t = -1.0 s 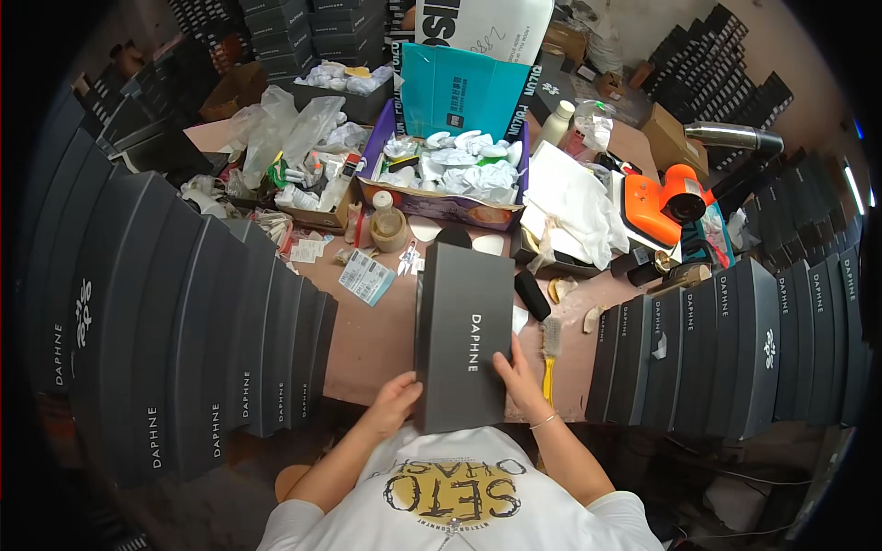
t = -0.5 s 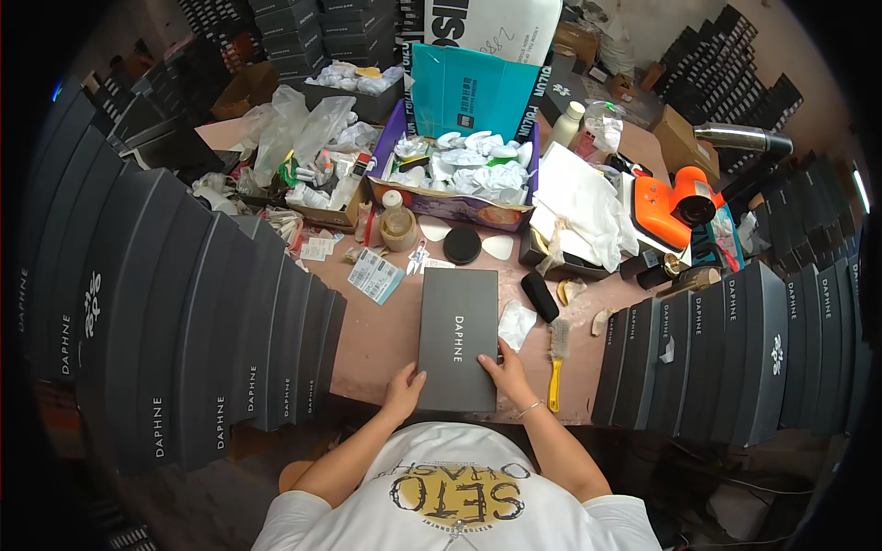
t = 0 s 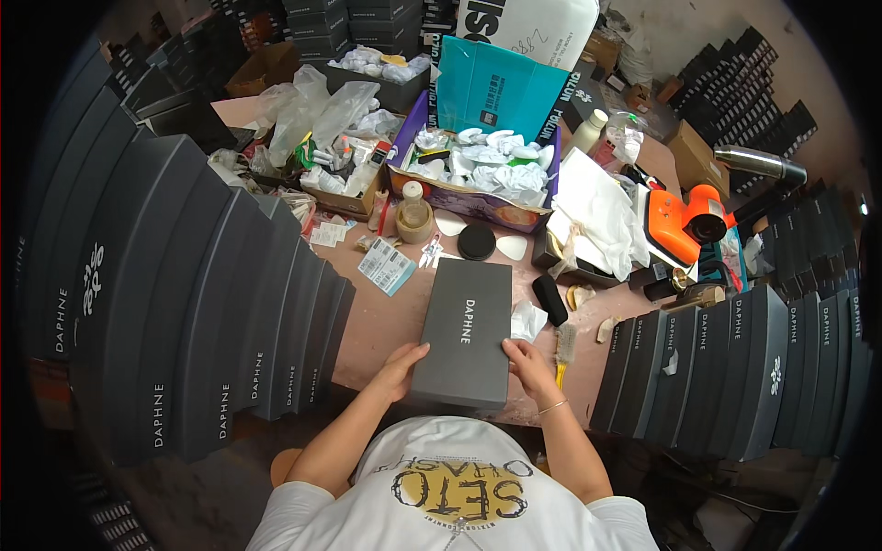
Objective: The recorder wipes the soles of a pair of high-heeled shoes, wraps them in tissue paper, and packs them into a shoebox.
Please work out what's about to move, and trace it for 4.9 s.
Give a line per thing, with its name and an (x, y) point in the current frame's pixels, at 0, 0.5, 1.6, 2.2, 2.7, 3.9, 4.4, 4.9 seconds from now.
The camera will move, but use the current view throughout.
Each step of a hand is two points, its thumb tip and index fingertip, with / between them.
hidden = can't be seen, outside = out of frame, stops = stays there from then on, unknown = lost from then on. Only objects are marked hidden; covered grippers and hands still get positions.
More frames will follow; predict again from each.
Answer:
dark grey DAPHNE shoebox lid: (466, 331) (374, 318) (383, 325) stops
shoes wrapped in a white bag with tag: hidden (469, 332) (588, 370) (594, 395) (592, 394) (596, 379) (531, 370) (478, 335)
small white desiccant packets: hidden hidden (446, 348) hidden hidden (453, 370) (445, 336) (428, 347)
left hand: (427, 345)/(433, 346) (383, 372)/(368, 348) (442, 362)/(446, 351) (446, 346)/(448, 343) (454, 351)/(458, 347) (469, 373)/(461, 375) (457, 334)/(460, 333) (444, 349)/(441, 337)
right hand: (507, 339)/(500, 344) (452, 377)/(465, 331) (620, 383)/(608, 371) (613, 406)/(604, 392) (608, 402)/(600, 387) (603, 394)/(597, 375) (551, 381)/(555, 355) (465, 374)/(477, 363)

